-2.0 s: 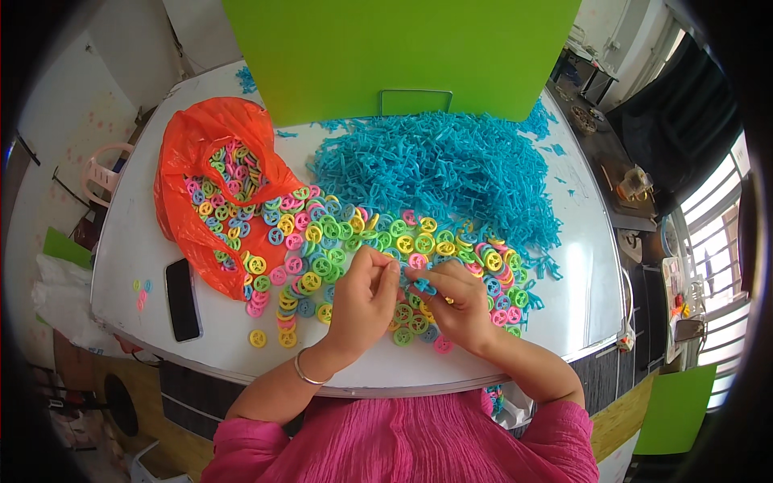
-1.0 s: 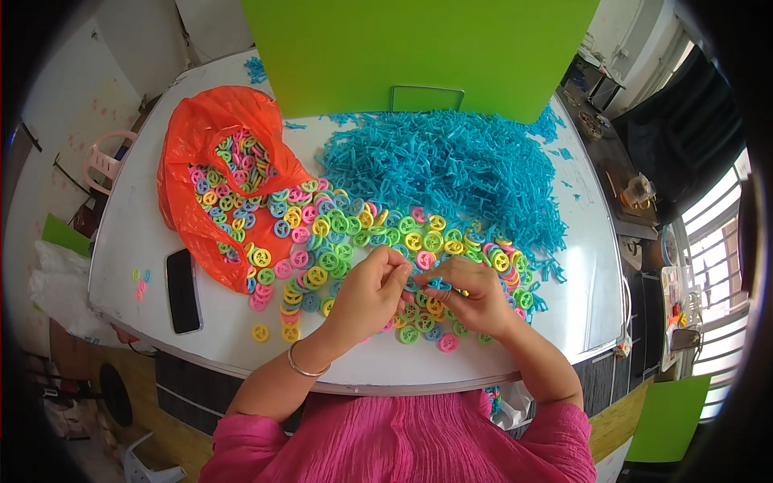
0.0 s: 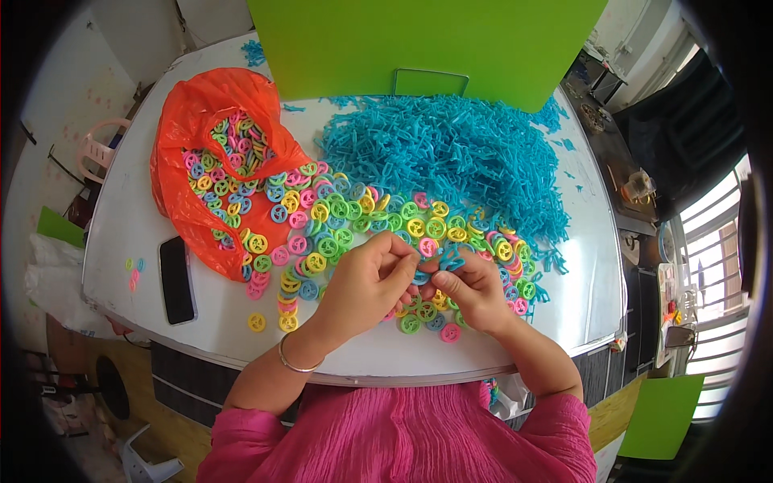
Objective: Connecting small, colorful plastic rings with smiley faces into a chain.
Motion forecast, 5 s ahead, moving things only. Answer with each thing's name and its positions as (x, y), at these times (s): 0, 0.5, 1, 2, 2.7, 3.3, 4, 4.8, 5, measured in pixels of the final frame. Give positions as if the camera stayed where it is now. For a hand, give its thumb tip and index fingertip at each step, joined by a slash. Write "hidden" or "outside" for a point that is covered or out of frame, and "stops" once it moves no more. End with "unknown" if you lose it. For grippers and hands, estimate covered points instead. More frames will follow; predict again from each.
teal plastic connector: (448, 261) (451, 256) (448, 273) (452, 259) (454, 241) (480, 224) (461, 233) (438, 249) (438, 244)
light blue plastic ring: hidden hidden hidden hidden hidden hidden hidden (390, 222) (412, 235)
left hand: (418, 260)/(412, 263) (418, 257)/(413, 262) (415, 257)/(408, 262) (416, 258)/(411, 262) (410, 247)/(413, 252) (382, 231)/(382, 218) (374, 225)/(373, 209) (387, 229)/(377, 221) (408, 238)/(406, 227)
right hand: (437, 279)/(422, 268) (435, 275)/(435, 270) (439, 274)/(440, 261) (434, 274)/(439, 265) (446, 254)/(444, 244) (474, 233)/(464, 235) (456, 242)/(451, 252) (434, 257)/(436, 244) (434, 254)/(435, 242)

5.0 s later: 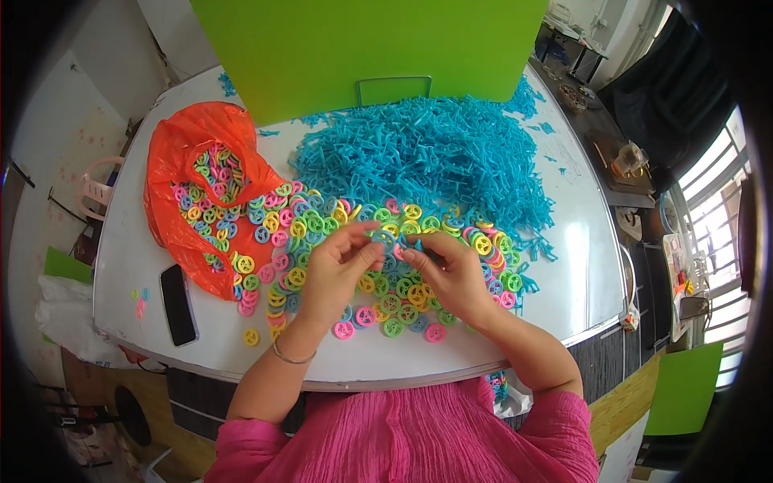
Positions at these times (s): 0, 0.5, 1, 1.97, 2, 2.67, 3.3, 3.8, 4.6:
teal plastic connector: (411, 246) (408, 259) (403, 265) (405, 258) (405, 258) (535, 380) hidden hidden hidden
light blue plastic ring: (383, 240) (394, 256) (388, 258) (391, 252) (390, 253) (525, 387) hidden hidden hidden
light blue plastic ring: hidden hidden hidden hidden hidden (388, 261) (379, 246) (400, 251) (397, 249)
left hand: (378, 244)/(377, 234) (382, 257)/(384, 249) (377, 250)/(381, 244) (373, 247)/(382, 234) (369, 243)/(380, 229) (381, 269)/(382, 251) (383, 251)/(370, 244) (391, 251)/(391, 246) (388, 254)/(390, 246)
right hand: (406, 257)/(409, 245) (406, 270)/(405, 250) (404, 274)/(399, 254) (406, 270)/(403, 251) (407, 267)/(404, 248) (539, 387)/(531, 372) (431, 197)/(434, 180) (436, 257)/(426, 232) (429, 250)/(424, 232)

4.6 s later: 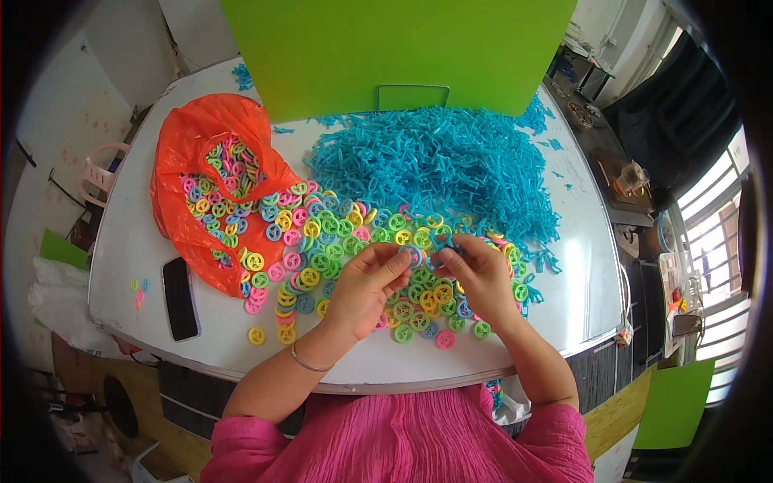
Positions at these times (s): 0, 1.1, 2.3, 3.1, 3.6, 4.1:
light blue plastic ring: (412, 255) (419, 269) hidden hidden hidden hidden
teal plastic connector: (443, 244) (430, 275) hidden (454, 267) (442, 261) (442, 269)
left hand: (404, 259)/(405, 251) (408, 268)/(414, 260) (409, 271)/(418, 273) (382, 261)/(382, 241) (409, 254)/(406, 251) (413, 260)/(416, 262)
right hand: (443, 258)/(438, 240) (426, 284)/(422, 264) (449, 304)/(427, 299) (463, 266)/(456, 264) (447, 262)/(441, 268) (444, 264)/(441, 272)

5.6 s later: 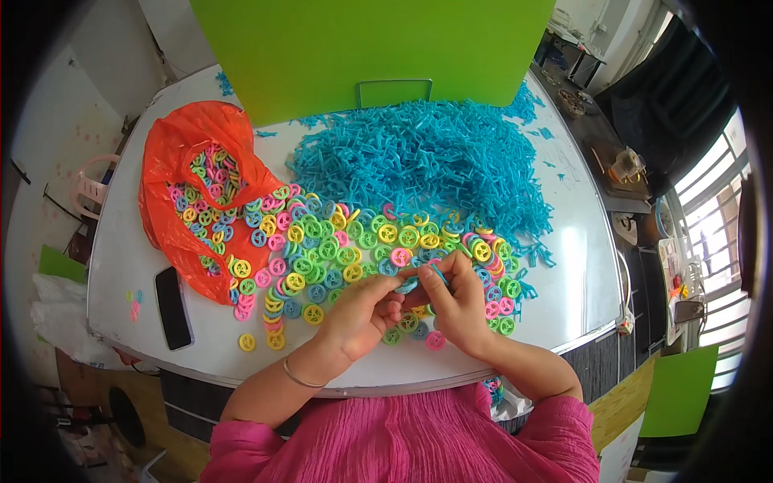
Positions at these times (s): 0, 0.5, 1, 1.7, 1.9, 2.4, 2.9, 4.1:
teal plastic connector: (436, 274) (422, 275) (411, 280) (423, 277) (424, 286) hidden hidden hidden
teal plastic connector: hidden hidden hidden hidden hidden hidden (424, 205) (414, 260)
left hand: (391, 276)/(398, 278) (396, 273)/(404, 261) (395, 281)/(400, 271) (399, 278)/(405, 268) (390, 266)/(399, 256) (384, 276)/(382, 260) (384, 263)/(373, 255) (383, 257)/(390, 253)
right hand: (426, 267)/(429, 276) (425, 276)/(426, 269) (436, 290)/(419, 284) (436, 288)/(426, 285) (440, 292)/(432, 285) (531, 396)/(517, 375) (428, 216)/(426, 196) (418, 264)/(404, 249)

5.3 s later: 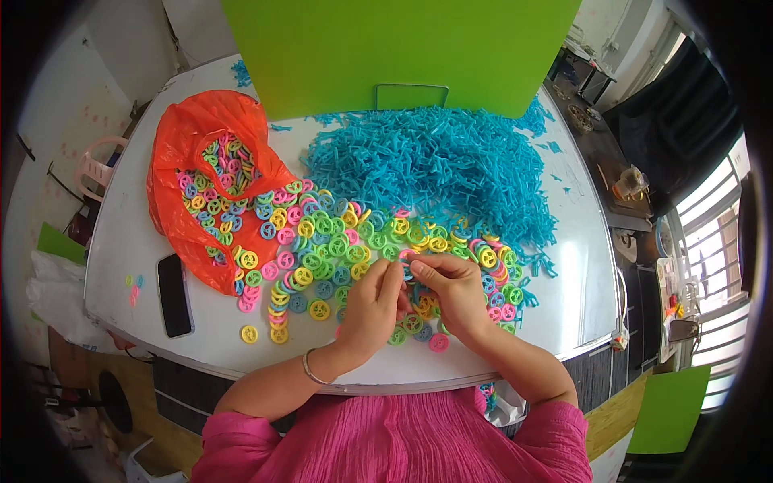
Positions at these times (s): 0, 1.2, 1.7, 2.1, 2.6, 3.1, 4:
light blue plastic ring: (407, 272) (409, 277) (437, 267) hidden hidden hidden hidden
teal plastic connector: (415, 278) (430, 289) (454, 247) (430, 257) (427, 269) (426, 274) (518, 374)
light blue plastic ring: hidden hidden (397, 278) (408, 254) (411, 263) (416, 269) (501, 382)
left hand: (401, 267)/(404, 286) (396, 261)/(391, 290) (397, 282)/(393, 265) (397, 254)/(405, 248) (403, 265)/(409, 248) (406, 271)/(414, 254) (348, 254)/(346, 239)
right hand: (417, 264)/(412, 257) (442, 292)/(432, 274) (451, 256)/(443, 237) (427, 268)/(428, 246) (419, 277)/(414, 262) (422, 287)/(423, 260) (519, 381)/(509, 362)

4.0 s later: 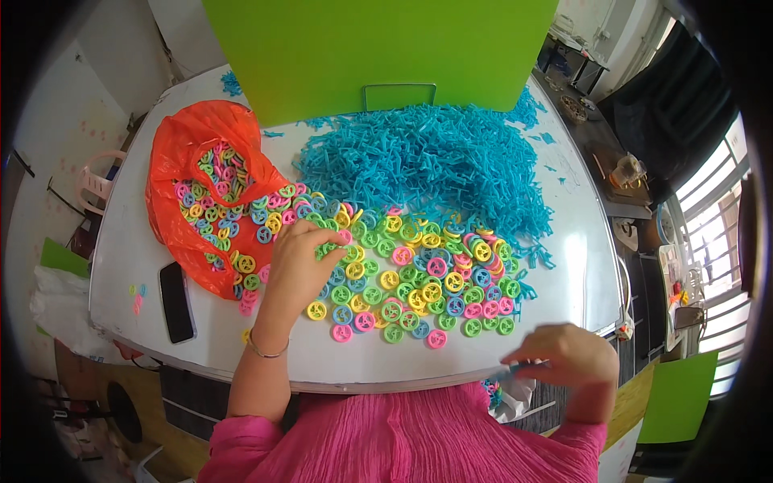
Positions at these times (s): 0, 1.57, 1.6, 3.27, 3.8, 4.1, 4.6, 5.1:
yellow plastic ring: hidden (389, 254) (389, 254) (398, 247) (370, 236) (389, 268) (438, 251) (438, 261)
teal plastic connector: hidden (432, 244) (428, 245) (413, 268) (389, 248) (394, 260) (452, 219) (447, 231)
left hand: (342, 254)/(340, 240) (379, 247)/(390, 255) (379, 247)/(389, 256) (385, 257)/(395, 264) (368, 237)/(377, 243) (380, 252)/(391, 262) (347, 243)/(344, 232) (339, 243)/(343, 229)
right hand: (518, 374)/(507, 355) (422, 251)/(410, 254) (420, 250)/(407, 254) (416, 247)/(404, 249) (416, 257)/(410, 252) (419, 277)/(397, 284) (455, 227)/(446, 220) (443, 238)/(435, 234)

